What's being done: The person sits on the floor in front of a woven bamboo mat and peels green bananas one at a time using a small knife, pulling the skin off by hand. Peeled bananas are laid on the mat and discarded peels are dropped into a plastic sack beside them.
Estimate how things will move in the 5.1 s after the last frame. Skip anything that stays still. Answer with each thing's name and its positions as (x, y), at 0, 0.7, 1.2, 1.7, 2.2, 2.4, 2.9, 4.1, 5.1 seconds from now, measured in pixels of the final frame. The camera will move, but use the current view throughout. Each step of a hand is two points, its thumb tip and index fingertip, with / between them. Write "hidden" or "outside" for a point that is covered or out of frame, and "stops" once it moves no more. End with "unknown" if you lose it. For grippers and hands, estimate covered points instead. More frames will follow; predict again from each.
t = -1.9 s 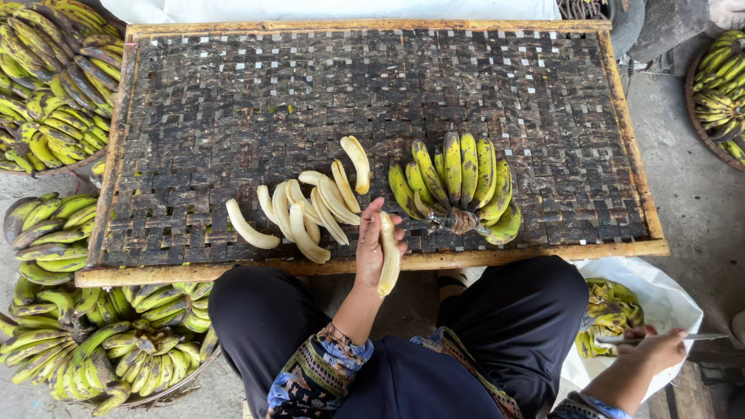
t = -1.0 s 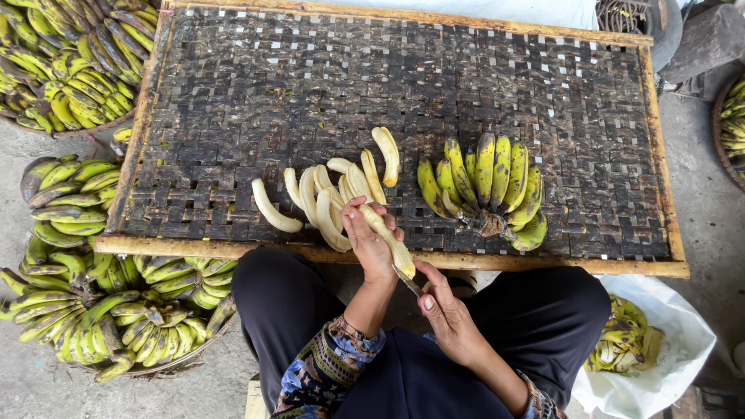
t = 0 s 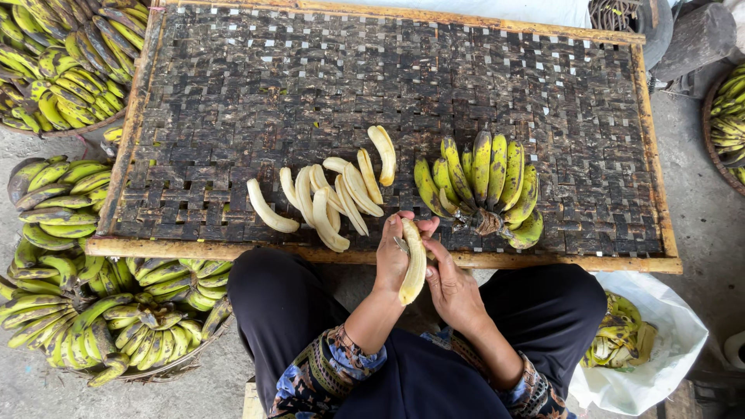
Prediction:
small knife: (403, 246) (404, 230) (427, 184) (581, 178) (570, 170) (565, 167) (518, 188) (431, 206) (510, 223)
peeled banana: (414, 262) (411, 265) (395, 236) (379, 190) (363, 142) stops
banana: hidden hidden hidden hidden (457, 171) (467, 180) (412, 197) (434, 211) (407, 224)
left hand: (393, 216)/(408, 217) (410, 223)/(418, 227) (378, 200)/(399, 201) (384, 116)/(373, 98) (478, 168)/(466, 138) (488, 183)/(484, 164) (413, 177)/(391, 157) (430, 225)/(438, 203) (377, 201)/(385, 183)
right hand: (426, 268)/(428, 240) (430, 254)/(433, 231) (457, 219)/(438, 188) (575, 192)/(592, 175) (561, 186)/(577, 169) (559, 185)/(573, 167) (508, 194)/(519, 166) (445, 224)/(452, 207) (486, 228)/(502, 208)

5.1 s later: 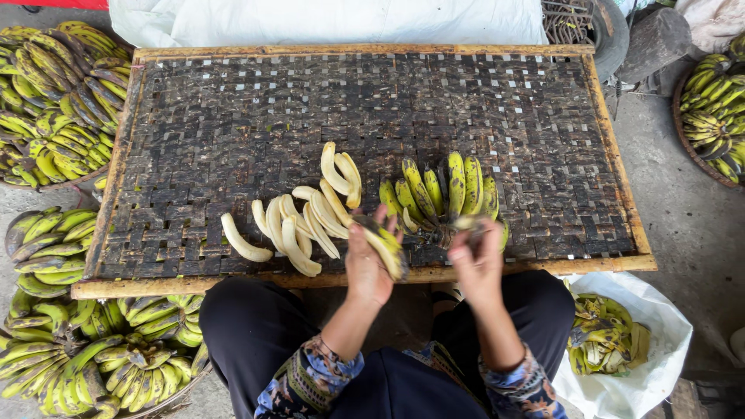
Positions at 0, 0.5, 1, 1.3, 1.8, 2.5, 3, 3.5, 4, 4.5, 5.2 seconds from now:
small knife: (475, 236) (425, 239) (451, 232) (505, 222) (744, 330) (576, 262) (379, 282) (374, 269) (383, 246) (385, 218) (397, 152)
banana: (382, 244) (391, 253) (405, 254) (413, 250) (375, 249) (369, 237) (361, 241) (367, 247) (392, 262) (390, 260) (355, 175)
banana peel: hidden hidden (422, 251) (448, 238) (678, 314) hidden hidden hidden hidden hidden hidden
left hand: (349, 225)/(359, 207) (369, 241)/(386, 224) (383, 230)/(401, 225) (421, 244)/(418, 215) (355, 217)/(378, 213) (337, 205)/(350, 197) (329, 211)/(342, 207) (339, 214)/(352, 211) (378, 219)/(392, 223) (377, 223)/(400, 219) (355, 152)/(342, 138)
right hand: (451, 243)/(467, 222) (413, 253)/(419, 245) (432, 245)/(430, 241) (479, 234)/(476, 229) (723, 319)/(726, 319) (573, 293)/(574, 259) (391, 296)/(390, 263) (393, 287)/(394, 256) (407, 266)/(409, 238) (415, 246)/(398, 220) (392, 165)/(414, 162)

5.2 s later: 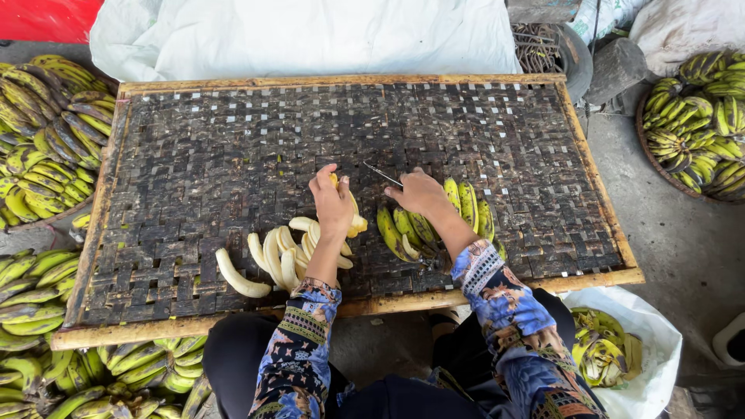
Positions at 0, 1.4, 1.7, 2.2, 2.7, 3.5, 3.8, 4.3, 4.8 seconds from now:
small knife: (387, 177) (460, 247) (427, 257) (415, 268) (441, 245) (442, 178) (488, 210) (502, 229) (462, 235)
green banana: hidden (392, 237) (400, 256) (408, 258) (373, 267) (369, 267) (362, 265) (361, 262) (362, 279)
banana: hidden hidden hidden hidden (449, 205) (449, 218) (462, 232) (469, 241) (466, 263)
left hand: (346, 178)/(332, 165) (385, 222)/(399, 212) (409, 261)/(402, 234) (405, 272)/(402, 239) (379, 278)/(368, 250) (380, 274)/(362, 247) (375, 270)/(355, 246) (373, 267)/(353, 243) (339, 264)/(369, 239)
right hand: (383, 190)/(403, 186) (474, 246)/(452, 226) (436, 272)/(429, 240) (424, 287)/(430, 248) (429, 259)/(434, 227) (445, 203)/(459, 189) (479, 233)/(495, 218) (477, 259)/(493, 241) (450, 257)/(465, 245)

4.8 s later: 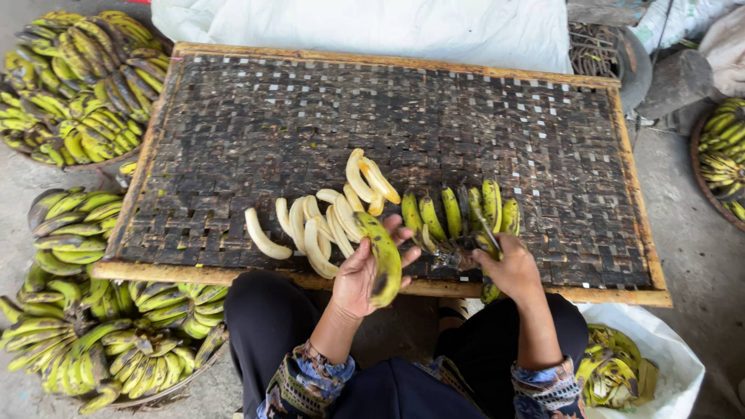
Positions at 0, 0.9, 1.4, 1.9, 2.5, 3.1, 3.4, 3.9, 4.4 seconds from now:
small knife: (489, 233) (562, 268) (559, 270) (539, 269) (480, 260) (412, 249) (410, 249) (416, 238) (485, 233)
green banana: (385, 257) (97, 362) (206, 341) (198, 338) (187, 333) stops
banana: (489, 262) (556, 229) (556, 229) (532, 226) (412, 235) (420, 243) (420, 243) (414, 243) (352, 229)
left hand: (365, 239)/(397, 220) (118, 342)/(108, 347) (208, 320)/(183, 334) (169, 317)/(157, 314) (410, 223)/(414, 218) (410, 258)/(407, 227) (409, 256)/(408, 228) (411, 258)/(415, 237) (342, 235)/(318, 218)
right hand: (474, 252)/(491, 243) (583, 236)/(575, 231) (568, 238)/(567, 236) (549, 234)/(554, 231) (399, 286)/(416, 249) (422, 262)/(427, 228) (421, 263)/(427, 232) (428, 252)/(432, 239) (503, 225)/(482, 233)

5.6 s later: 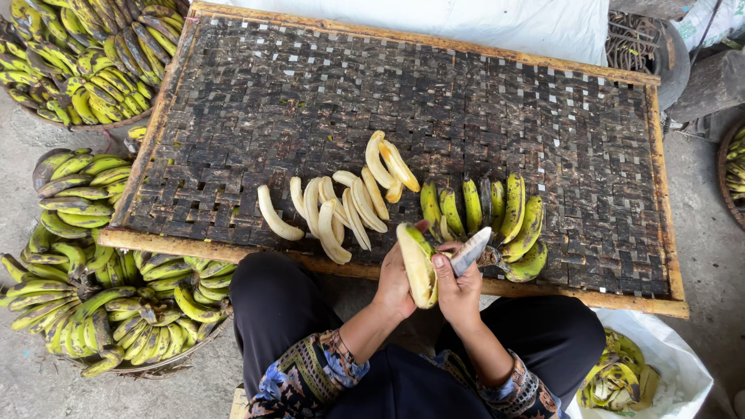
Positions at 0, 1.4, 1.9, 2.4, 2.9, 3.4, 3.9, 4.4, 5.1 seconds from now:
small knife: (468, 254) hidden hidden (398, 285) (399, 269) (411, 241) (507, 165) (531, 168) (507, 211)
banana: (417, 265) (398, 250) (387, 248) (390, 252) (403, 261) (417, 279) (385, 231) (379, 164) (379, 177)
banana: (513, 207) (513, 207) (513, 207) (513, 207) (513, 207) (513, 207) (515, 210) (516, 212) (497, 263)
left hand: (408, 238)/(422, 224) (387, 217)/(391, 205) (360, 215)/(369, 208) (362, 217)/(372, 211) (379, 224)/(392, 219) (413, 236)/(421, 237) (372, 189)/(379, 192) (370, 141)/(363, 127) (496, 285)/(506, 240)
right hand: (435, 257)/(438, 251) (657, 351)/(691, 379) (445, 307)/(440, 272) (414, 302)/(416, 269) (417, 290)/(420, 260) (432, 265)/(433, 238) (499, 184)/(535, 161) (519, 185)/(543, 176) (496, 272)/(523, 245)

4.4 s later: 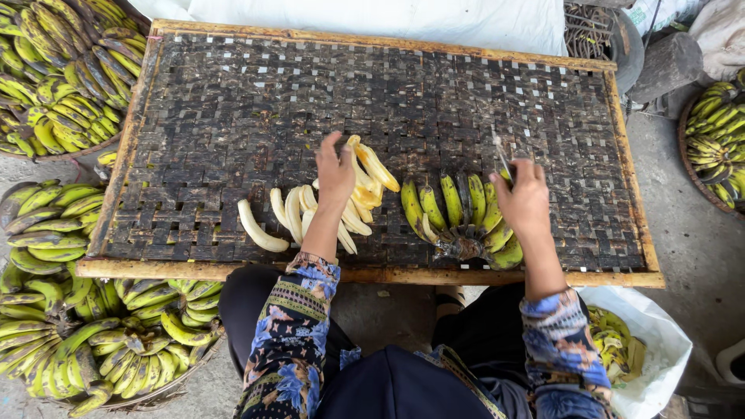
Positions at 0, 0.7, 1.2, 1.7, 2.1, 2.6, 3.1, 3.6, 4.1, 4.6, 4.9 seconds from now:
small knife: (503, 159) (483, 204) (465, 246) (481, 237) (505, 240) (458, 242) (476, 239) (541, 242) outside (673, 355) (486, 281)
banana: (494, 204) (478, 255) (457, 242) (449, 241) (399, 199) (429, 241) (426, 254) (444, 249) (403, 245) (390, 246) (397, 245)
banana peel: hidden hidden hidden hidden hidden hidden (442, 246) (484, 246) (686, 332) hidden hidden
left hand: (345, 147)/(336, 134) (479, 277)/(485, 232) (451, 257)/(451, 225) (444, 255)/(459, 228) (398, 207)/(388, 176) (412, 223)/(434, 209) (421, 231)/(424, 221) (440, 232)/(445, 213) (395, 210)/(405, 208) (372, 212)/(383, 212) (369, 209)/(378, 206)
right hand: (494, 177)/(515, 167) (478, 264)/(501, 235) (473, 258)/(482, 229) (490, 238)/(472, 238) (528, 230)/(500, 236) (444, 255)/(459, 236) (450, 247)/(448, 244) (513, 243)/(510, 242) (721, 329)/(719, 337) (692, 342)/(696, 344) (507, 304)/(497, 274)

